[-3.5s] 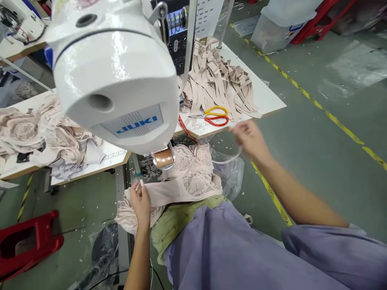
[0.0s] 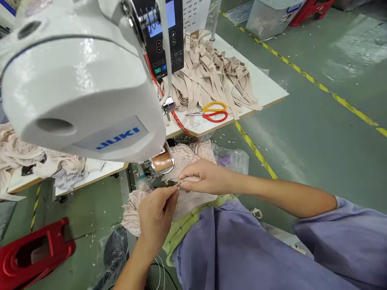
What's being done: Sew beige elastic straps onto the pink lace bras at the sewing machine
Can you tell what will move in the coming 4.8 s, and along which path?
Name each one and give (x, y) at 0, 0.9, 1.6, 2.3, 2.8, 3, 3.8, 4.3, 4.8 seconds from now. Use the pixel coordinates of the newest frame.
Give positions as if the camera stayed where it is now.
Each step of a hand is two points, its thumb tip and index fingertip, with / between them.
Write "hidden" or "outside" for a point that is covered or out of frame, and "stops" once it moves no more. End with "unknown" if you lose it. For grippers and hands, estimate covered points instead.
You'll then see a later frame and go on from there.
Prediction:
pink lace bra: (189, 201) (183, 181) (173, 182) (183, 171) (191, 166) (192, 166) (179, 170) (181, 230) (154, 225)
beige elastic strap: (189, 179) (168, 159) (173, 155) hidden hidden hidden hidden (162, 197) (138, 197)
left hand: (174, 193)/(176, 191) (160, 176)/(161, 170) (151, 175)/(159, 164) (158, 172)/(162, 163) (162, 171)/(161, 160) (161, 171)/(161, 158) (155, 172)/(154, 167) (142, 196)/(148, 209) (134, 209)/(139, 213)
right hand: (182, 186)/(180, 189) (169, 164)/(174, 168) (170, 160)/(162, 159) (171, 150)/(160, 148) (168, 148)/(155, 145) (169, 148)/(156, 144) (169, 151)/(159, 141) (167, 216)/(166, 210) (138, 196)/(137, 199)

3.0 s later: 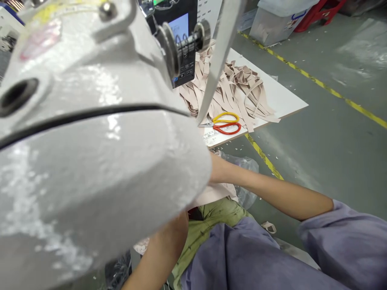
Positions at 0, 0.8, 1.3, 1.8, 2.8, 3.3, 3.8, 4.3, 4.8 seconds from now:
pink lace bra: (212, 193) (196, 196) (205, 283) (167, 262) (194, 236) (206, 231) (201, 235) (199, 226) (197, 218)
beige elastic strap: hidden hidden (178, 232) (148, 224) (168, 209) (174, 207) (182, 233) (183, 227) (181, 226)
scissors with red and yellow handles: (223, 124) (223, 124) (223, 124) (223, 124) (223, 124) (217, 124) (216, 211) (215, 210) (204, 214)
left hand: (175, 196)/(174, 180) (167, 197)/(166, 190) (155, 232)/(162, 247) (143, 241)/(148, 244) (166, 218)/(174, 221) (174, 212)/(178, 220) (173, 218)/(179, 217) (173, 215)/(179, 220) (176, 211)/(180, 212)
right hand: (184, 169)/(169, 165) (184, 174)/(172, 162) (186, 262)/(182, 247) (149, 226)/(146, 226) (174, 221)/(168, 221) (228, 125)/(216, 118) (229, 233)/(217, 214) (217, 221)/(208, 208) (207, 226)/(198, 210)

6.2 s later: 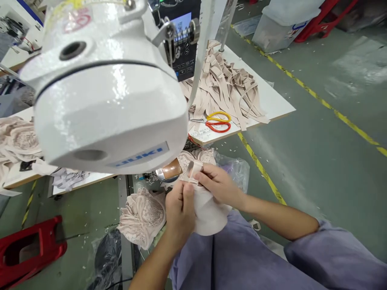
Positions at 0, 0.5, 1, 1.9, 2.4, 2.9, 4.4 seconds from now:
pink lace bra: (207, 209) (187, 175) (189, 177) (189, 172) (195, 171) (195, 184) (201, 205)
left hand: (186, 185)/(191, 200) (166, 176)/(166, 168) (165, 178)/(164, 168) (165, 177)/(166, 170) (172, 178)/(174, 172) (164, 187)/(167, 180) unknown
right hand: (193, 170)/(193, 178) (168, 147)/(169, 147) (166, 147)/(163, 144) (171, 143)/(170, 145) (177, 141)/(177, 142) (180, 150)/(181, 157) (224, 205)/(216, 201)

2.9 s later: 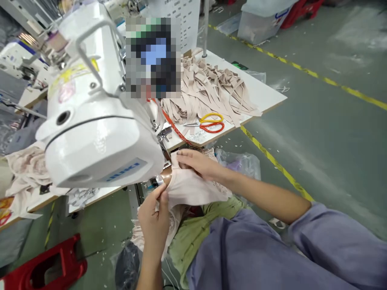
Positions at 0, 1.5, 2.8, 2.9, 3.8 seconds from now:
pink lace bra: (190, 188) (202, 206) (198, 227) (199, 227) (201, 218)
beige elastic strap: hidden hidden (213, 146) (215, 152) (198, 178)
right hand: (173, 158)/(176, 163) (222, 204)/(216, 201) (192, 183)/(194, 180) (191, 177)/(195, 178) (196, 182)/(192, 183)

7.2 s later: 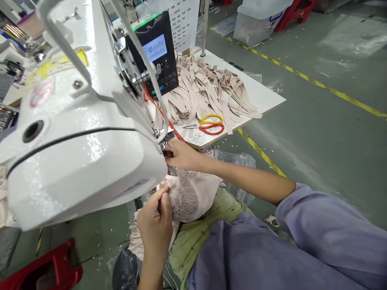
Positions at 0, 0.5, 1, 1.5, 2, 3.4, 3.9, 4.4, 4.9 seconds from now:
pink lace bra: (190, 196) (189, 195) (194, 189) (195, 186) (191, 189) (189, 195) (204, 220) (199, 210) (193, 220)
left hand: (164, 195)/(167, 190) (163, 198)/(158, 186) (190, 195)/(173, 179) (184, 192)/(172, 176) (168, 195)/(151, 184) (161, 194)/(157, 191) unknown
right hand: (160, 162)/(160, 159) (163, 160)/(162, 158) (164, 162)/(164, 161) (164, 159)/(163, 157) (168, 156)/(168, 152) (205, 189)/(207, 192) (227, 211)/(226, 211) (212, 185)/(209, 182) (186, 217)/(185, 215)

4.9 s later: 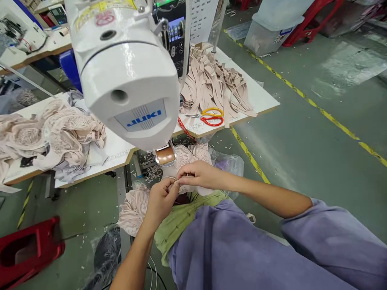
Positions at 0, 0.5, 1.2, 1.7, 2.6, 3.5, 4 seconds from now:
pink lace bra: (184, 185) (177, 182) (164, 190) (164, 185) (168, 182) (173, 178) (174, 177)
beige elastic strap: hidden hidden (175, 178) (172, 176) (184, 179) (192, 170) (191, 169)
right hand: (179, 182)/(178, 183) (177, 172)/(177, 173) (184, 185)/(184, 184) (175, 182)/(172, 182) (185, 183)/(183, 184) (188, 177)/(186, 177) (186, 175)/(184, 176)

